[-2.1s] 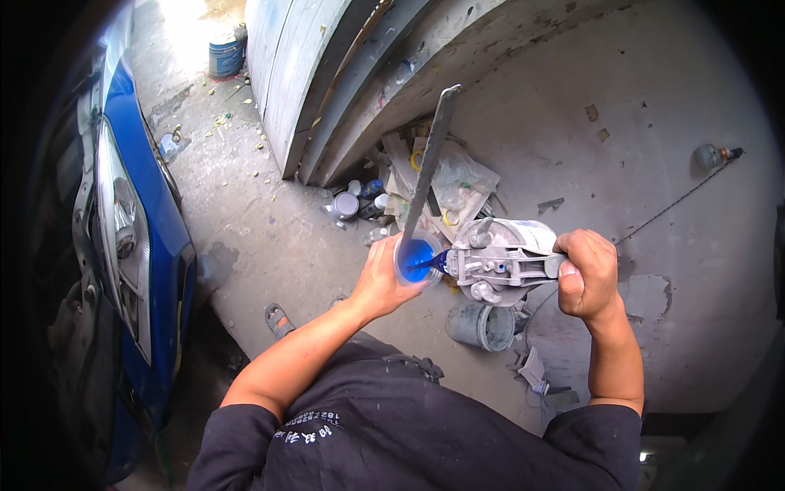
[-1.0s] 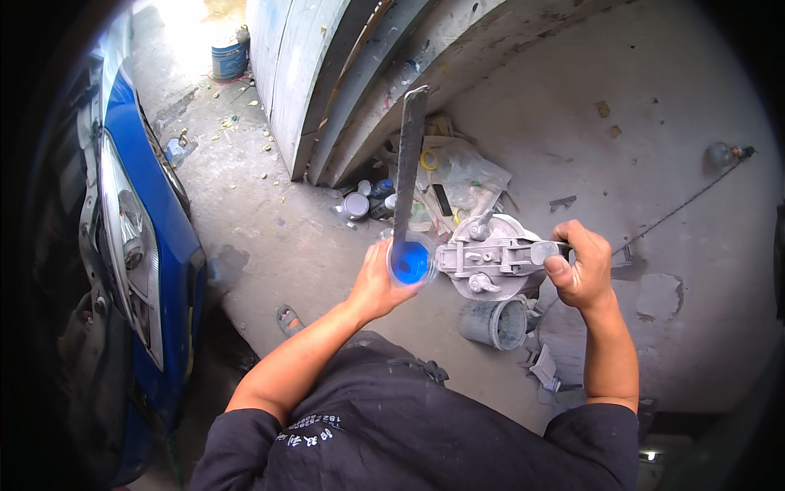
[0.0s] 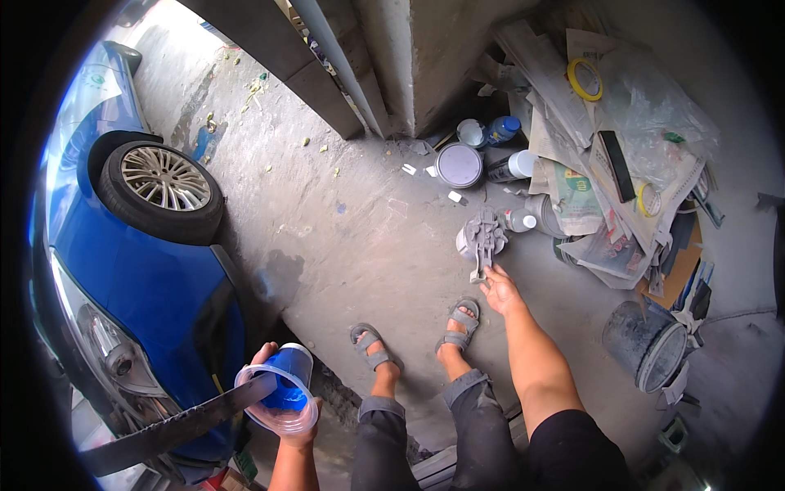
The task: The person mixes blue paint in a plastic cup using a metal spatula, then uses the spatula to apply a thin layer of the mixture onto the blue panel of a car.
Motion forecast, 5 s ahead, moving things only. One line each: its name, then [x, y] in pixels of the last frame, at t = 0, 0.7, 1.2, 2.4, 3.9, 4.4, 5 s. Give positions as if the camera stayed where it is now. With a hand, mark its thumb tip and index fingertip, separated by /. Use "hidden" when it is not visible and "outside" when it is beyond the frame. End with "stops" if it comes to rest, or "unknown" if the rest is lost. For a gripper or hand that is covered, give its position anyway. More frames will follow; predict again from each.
clear plastic cup of blue paint: [281, 389] outside hidden hidden hidden hidden hidden
paint can with pouring lid and handle: [482, 239] [494, 443] stops
left hand: [329, 402]/[246, 363] outside unknown
right hand: [483, 270]/[483, 261] [580, 480]/[576, 461] unknown

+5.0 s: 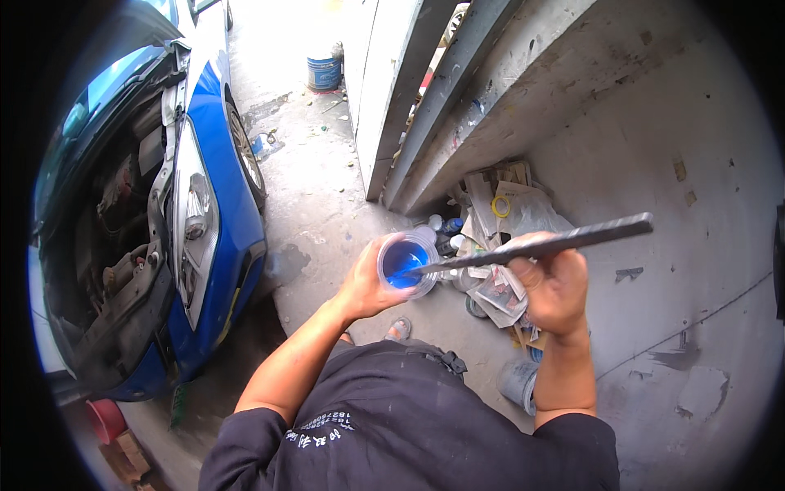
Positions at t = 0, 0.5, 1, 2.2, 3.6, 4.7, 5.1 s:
clear plastic cup of blue paint: [407, 264] [410, 266] [406, 278] [405, 251] [385, 237] [325, 230] [316, 167]
long metal spatula: [530, 249] [466, 220] [518, 208] [535, 219] [493, 222] [367, 128] [329, 56]
left hand: [415, 288]/[402, 234] [416, 300]/[411, 245] [402, 315]/[414, 260] [418, 278]/[394, 223] [403, 260]/[364, 211] [327, 262]/[335, 207] [329, 184]/[304, 151]
right hand: [497, 259]/[502, 248] [468, 241]/[477, 233] [490, 241]/[493, 230] [504, 238]/[509, 225] [557, 219]/[553, 215] [357, 151]/[359, 140] [327, 78]/[325, 70]

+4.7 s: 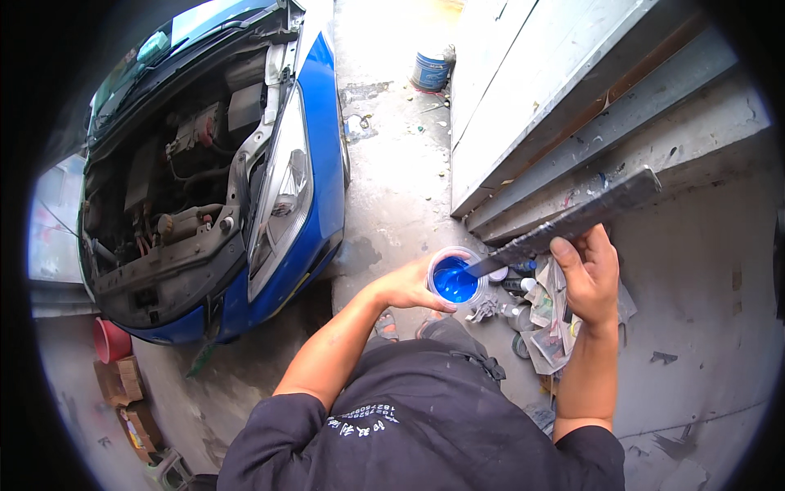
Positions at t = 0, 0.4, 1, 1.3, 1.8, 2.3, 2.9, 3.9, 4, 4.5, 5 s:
clear plastic cup of blue paint: [456, 279] [451, 201] [403, 108] [390, 58] [370, 38] [350, 40] [329, 60] [325, 73] stops
long metal spatula: [562, 226] [520, 108] [461, 12] outside outside outside [312, 16] [306, 41] stops
left hand: [454, 312]/[469, 257] [462, 226]/[441, 180] [431, 117]/[392, 92] [410, 69]/[376, 46] [383, 43]/[365, 32] [365, 41]/[337, 34] [341, 56]/[315, 60] [329, 67]/[319, 80] stops
right hand: [547, 246]/[549, 232] [514, 133]/[514, 122] [456, 28]/[451, 19] outside outside outside [316, 17]/[313, 18] [304, 26]/[303, 28] stops

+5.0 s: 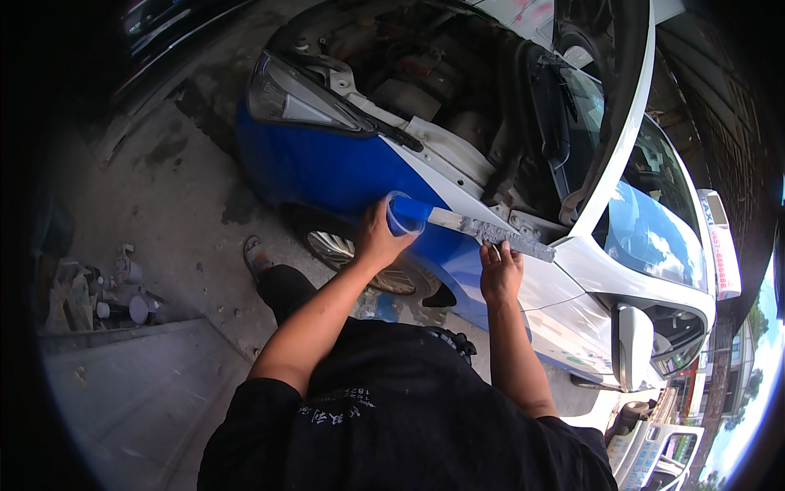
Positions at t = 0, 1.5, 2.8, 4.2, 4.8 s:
clear plastic cup of blue paint: [404, 214] [372, 249] [362, 247] [330, 241] [199, 147]
long metal spatula: [473, 227] [438, 260] [436, 259] [412, 231] [194, 60]
left hand: [414, 233]/[390, 194] [384, 263]/[364, 231] [378, 262]/[357, 229] [347, 255]/[323, 221] [213, 153]/[192, 135]
right hand: [507, 242]/[505, 239] [469, 273]/[467, 276] [458, 266]/[458, 264] [406, 237]/[410, 227] [187, 73]/[191, 67]

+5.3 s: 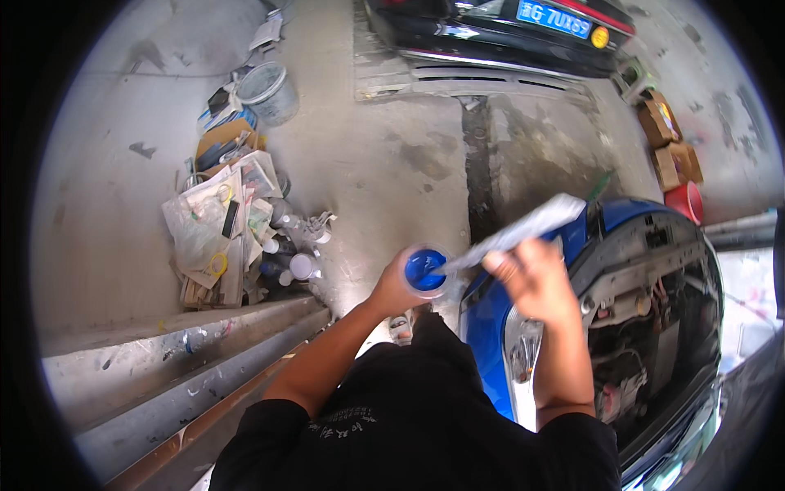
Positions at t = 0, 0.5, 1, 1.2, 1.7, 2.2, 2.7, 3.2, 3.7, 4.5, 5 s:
clear plastic cup of blue paint: [426, 273] [356, 176] [285, 117] [279, 104] [280, 118] [283, 162] [314, 200] [345, 244] [351, 245] [278, 190] [259, 160]
long metal spatula: [509, 236] [313, 110] [255, 27] [243, 58] [212, 58] [207, 139] [347, 259] [362, 260] [382, 270] [278, 283] [200, 233]
paint can with pouring lid and handle: [315, 230] [315, 230] [315, 230] [315, 230] [315, 230] [315, 230] [315, 230] [316, 231] [323, 213] [212, 80] [196, 82]
left hand: [440, 294]/[425, 248] [372, 189]/[354, 160] [305, 118]/[275, 108] [301, 99]/[271, 98] [300, 108]/[265, 125] [300, 144]/[267, 169] [312, 179]/[304, 220] [339, 230]/[343, 262] [343, 231]/[347, 263] [286, 169]/[274, 214] [269, 143]/[250, 184]
right hand: [485, 255]/[491, 252] [324, 120]/[330, 112] [248, 45]/[260, 41] [243, 54]/[250, 48] [227, 66]/[227, 70] [227, 132]/[216, 139] [285, 180]/[287, 176] [335, 213]/[334, 209] [315, 212]/[324, 208] [211, 54]/[200, 58] [178, 44]/[160, 53]

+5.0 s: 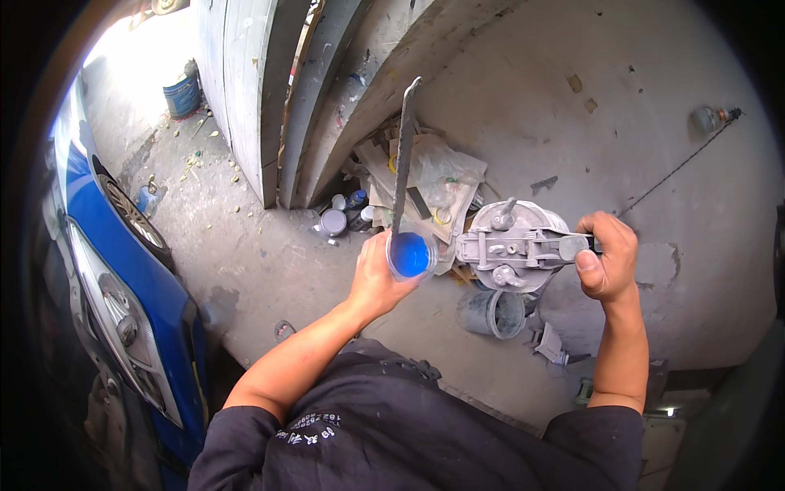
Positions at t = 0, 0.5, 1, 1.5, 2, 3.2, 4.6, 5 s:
clear plastic cup of blue paint: [411, 254] [413, 241] [411, 240] [411, 247] [358, 270] [343, 248] [359, 278] [372, 281]
long metal spatula: [404, 160] [413, 142] [403, 140] [399, 152] [289, 226] [266, 250] [450, 208] [453, 268]
paint can with pouring lid and handle: [513, 247] [498, 229] [487, 226] [492, 237] [454, 251] [370, 248] [370, 248] hidden
left hand: [418, 273]/[398, 230] [418, 259]/[401, 222] [416, 259]/[398, 218] [420, 265]/[401, 222] [371, 283]/[347, 249] [361, 256]/[331, 228] [378, 295]/[334, 254] [392, 302]/[353, 256]
right hand: [573, 254]/[585, 235] [566, 227]/[571, 217] [538, 231]/[563, 212] [530, 256]/[562, 224] [487, 244]/[485, 258] [384, 301]/[385, 299] [429, 244]/[433, 224] [446, 288]/[453, 269]

